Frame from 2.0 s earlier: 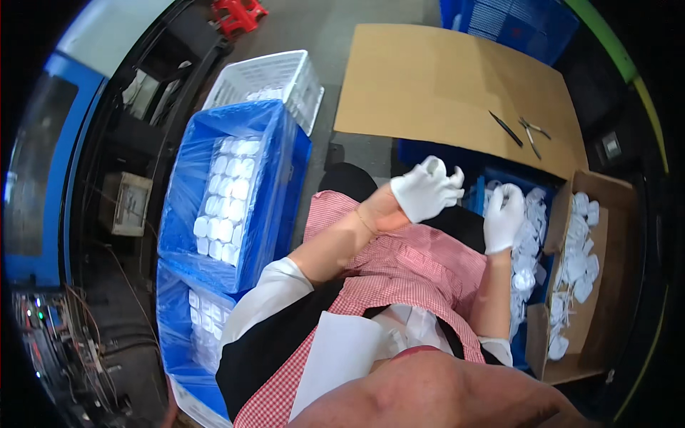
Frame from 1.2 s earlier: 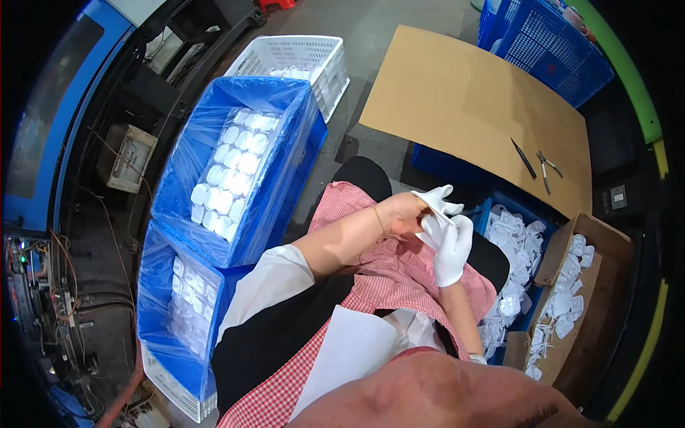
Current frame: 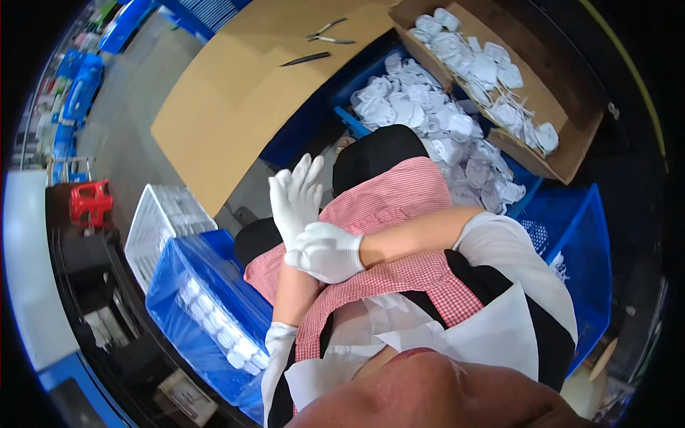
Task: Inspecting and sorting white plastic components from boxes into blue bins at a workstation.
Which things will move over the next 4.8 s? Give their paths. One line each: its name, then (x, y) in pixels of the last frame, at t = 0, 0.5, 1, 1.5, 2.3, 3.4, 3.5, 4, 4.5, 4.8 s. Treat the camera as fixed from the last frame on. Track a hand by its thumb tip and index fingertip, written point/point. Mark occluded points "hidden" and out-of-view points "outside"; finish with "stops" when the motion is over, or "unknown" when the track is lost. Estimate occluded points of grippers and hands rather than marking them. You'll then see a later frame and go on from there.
bunch of white plastic sprues: (516, 110) (516, 110) (516, 110) (516, 110) (516, 110) (496, 104) (496, 105) (518, 98) (549, 96) (567, 102)
left hand: (285, 176)/(295, 170) (234, 219)/(317, 171) (264, 224)/(344, 202) (323, 208)/(408, 203) (347, 134)/(405, 120) (413, 156)/(416, 139) (413, 156)/(417, 140) (413, 153)/(416, 139) (413, 146)/(416, 137) (411, 145)/(413, 136)
right hand: (297, 268)/(301, 262) (315, 225)/(301, 228) (315, 224)/(311, 231) (337, 221)/(333, 237) (331, 228)/(332, 226) (487, 102)/(493, 93) (489, 107)/(493, 102) (516, 95)/(518, 98) (553, 82)/(544, 82) (581, 100)/(571, 92)

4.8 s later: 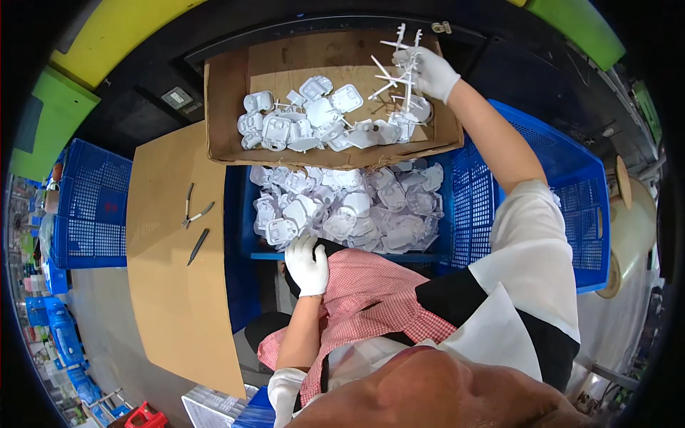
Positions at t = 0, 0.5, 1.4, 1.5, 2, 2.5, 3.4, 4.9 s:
white plastic sprue: hidden hidden (394, 124) (393, 125) (393, 129) (399, 95) hidden hidden
pair of white plastic covers: hidden (410, 112) (410, 112) (410, 112) (410, 112) (410, 112) (410, 112) (397, 132)
right hand: (409, 50)/(395, 54) (551, 183)/(554, 180) (390, 134)/(397, 124) (389, 134)/(396, 130) (388, 143)/(395, 138) (381, 124)/(390, 119) (518, 109)/(524, 97) (383, 139)/(390, 140)

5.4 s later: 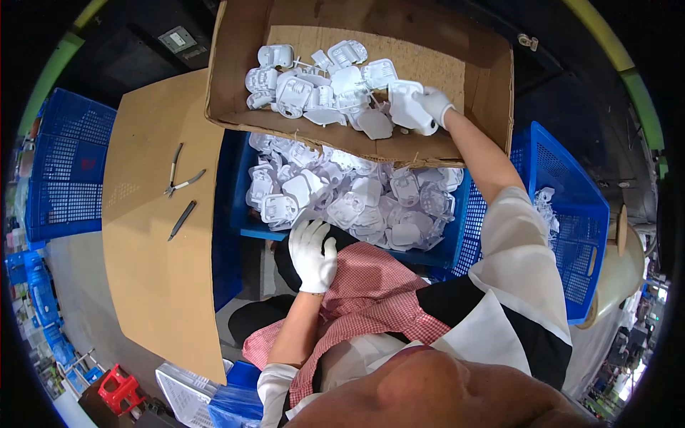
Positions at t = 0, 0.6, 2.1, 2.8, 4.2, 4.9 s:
pair of white plastic covers: (410, 107) (296, 251) (287, 346) (395, 290) hidden hidden
white plastic housing: hidden hidden hidden hidden (281, 81) (309, 75)
left hand: (330, 241)/(327, 228) (299, 275)/(247, 216) (271, 341)/(233, 347) (364, 280)/(351, 259) (369, 262)/(366, 251) (371, 262)/(369, 252)
right hand: (411, 95)/(412, 94) (305, 206)/(294, 193) (323, 297)/(305, 270) (390, 268)/(375, 251) (267, 87)/(268, 67) (317, 73)/(316, 64)

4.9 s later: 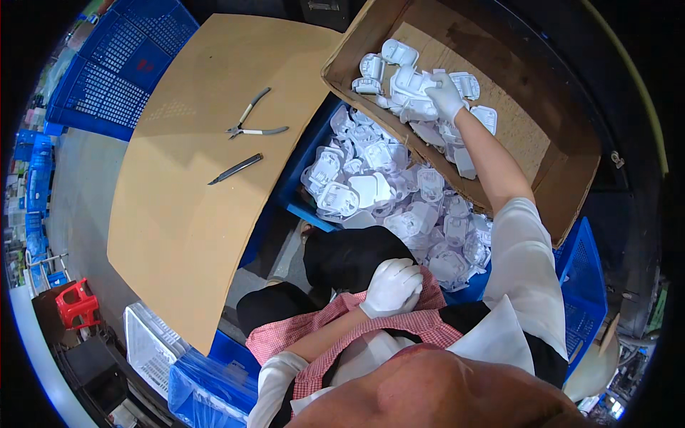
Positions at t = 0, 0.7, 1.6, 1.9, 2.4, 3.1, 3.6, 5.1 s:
white plastic housing: (371, 66) (375, 68) (438, 110) (445, 128) (391, 240) (325, 307) (207, 240) (190, 261)
left hand: (417, 288)/(421, 279) (417, 294)/(421, 278) (417, 286)/(419, 277) (416, 284)/(418, 275) (372, 252)/(360, 208) (336, 300)/(296, 264) (188, 253)/(195, 230) (217, 245)/(205, 239)
right hand: (424, 87)/(426, 78) (373, 75)/(373, 55) (458, 111)/(454, 106) (458, 116)/(462, 113) (401, 206)/(406, 194) (359, 278)/(344, 249) (407, 191)/(399, 176) (479, 126)/(471, 114)

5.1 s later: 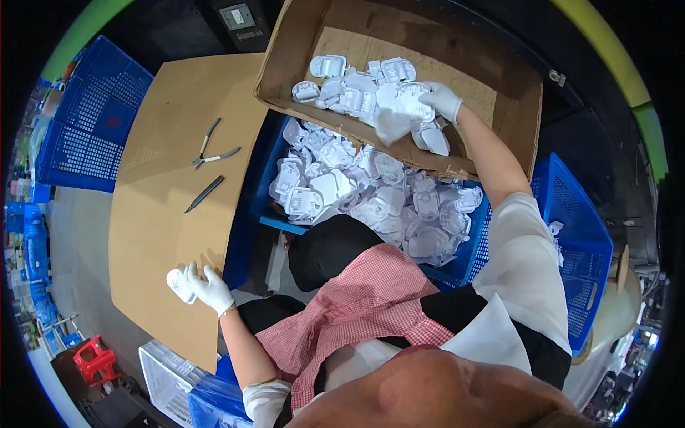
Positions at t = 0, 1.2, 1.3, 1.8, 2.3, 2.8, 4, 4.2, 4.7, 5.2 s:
white molded plastic piece: (409, 105) (407, 132) (407, 132) hidden hidden hidden hidden hidden hidden hidden
flat white plastic lid: hidden (390, 97) (390, 97) (391, 65) (367, 108) (584, 159) hidden hidden hidden hidden
bunch of white plastic parts: hidden hidden hidden hidden hidden (386, 104) (379, 104) (383, 106) (376, 100) (372, 93)
left hand: (204, 268)/(192, 264) (347, 239)/(342, 218) (354, 247)/(349, 225) (347, 244)/(340, 226) (345, 240)/(338, 221) (374, 253)/(372, 236) (336, 77)/(316, 76) (328, 75)/(305, 77) (339, 75)/(328, 93) (362, 78)/(349, 83)
right hand: (419, 99)/(409, 91) (411, 104)/(414, 89) (392, 106)/(392, 90) (411, 82)/(409, 71) (397, 121)/(394, 90) (580, 176)/(586, 173) (424, 113)/(425, 119) (425, 111)/(418, 114) (410, 112)/(400, 116) (387, 100)/(379, 102)

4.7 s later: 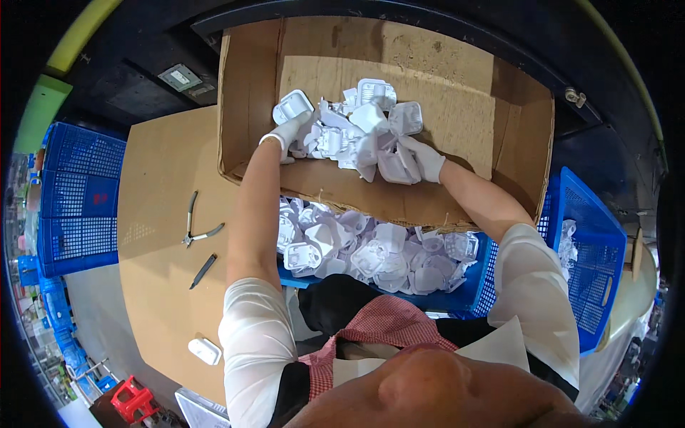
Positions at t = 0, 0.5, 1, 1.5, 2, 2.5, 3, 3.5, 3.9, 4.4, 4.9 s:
bunch of white plastic parts: (359, 134) (353, 128) (429, 109) (512, 161) (599, 261) (571, 300) (549, 282) (550, 270) stops
white plastic cover: hidden hidden hidden hidden (441, 164) (441, 164) (441, 164) (441, 164) (441, 164) (416, 154) (441, 153)
left hand: (312, 112)/(306, 129) (337, 114)/(326, 116) (417, 90)/(413, 95) (518, 159)/(485, 132) (598, 282)/(596, 227) (563, 312)/(571, 287) (539, 308)/(541, 285) (494, 323)/(501, 306) (404, 299)/(404, 287) (413, 300)/(414, 293) (417, 300)/(419, 292)
right hand: (400, 137)/(390, 142) (372, 129)/(363, 133) (444, 108)/(429, 109) (527, 166)/(510, 158) (600, 262)/(588, 247) (574, 294)/(572, 287) (564, 285)/(553, 280) (552, 273)/(552, 270) (574, 243)/(580, 235) (433, 163)/(418, 136) (440, 139)/(439, 142)

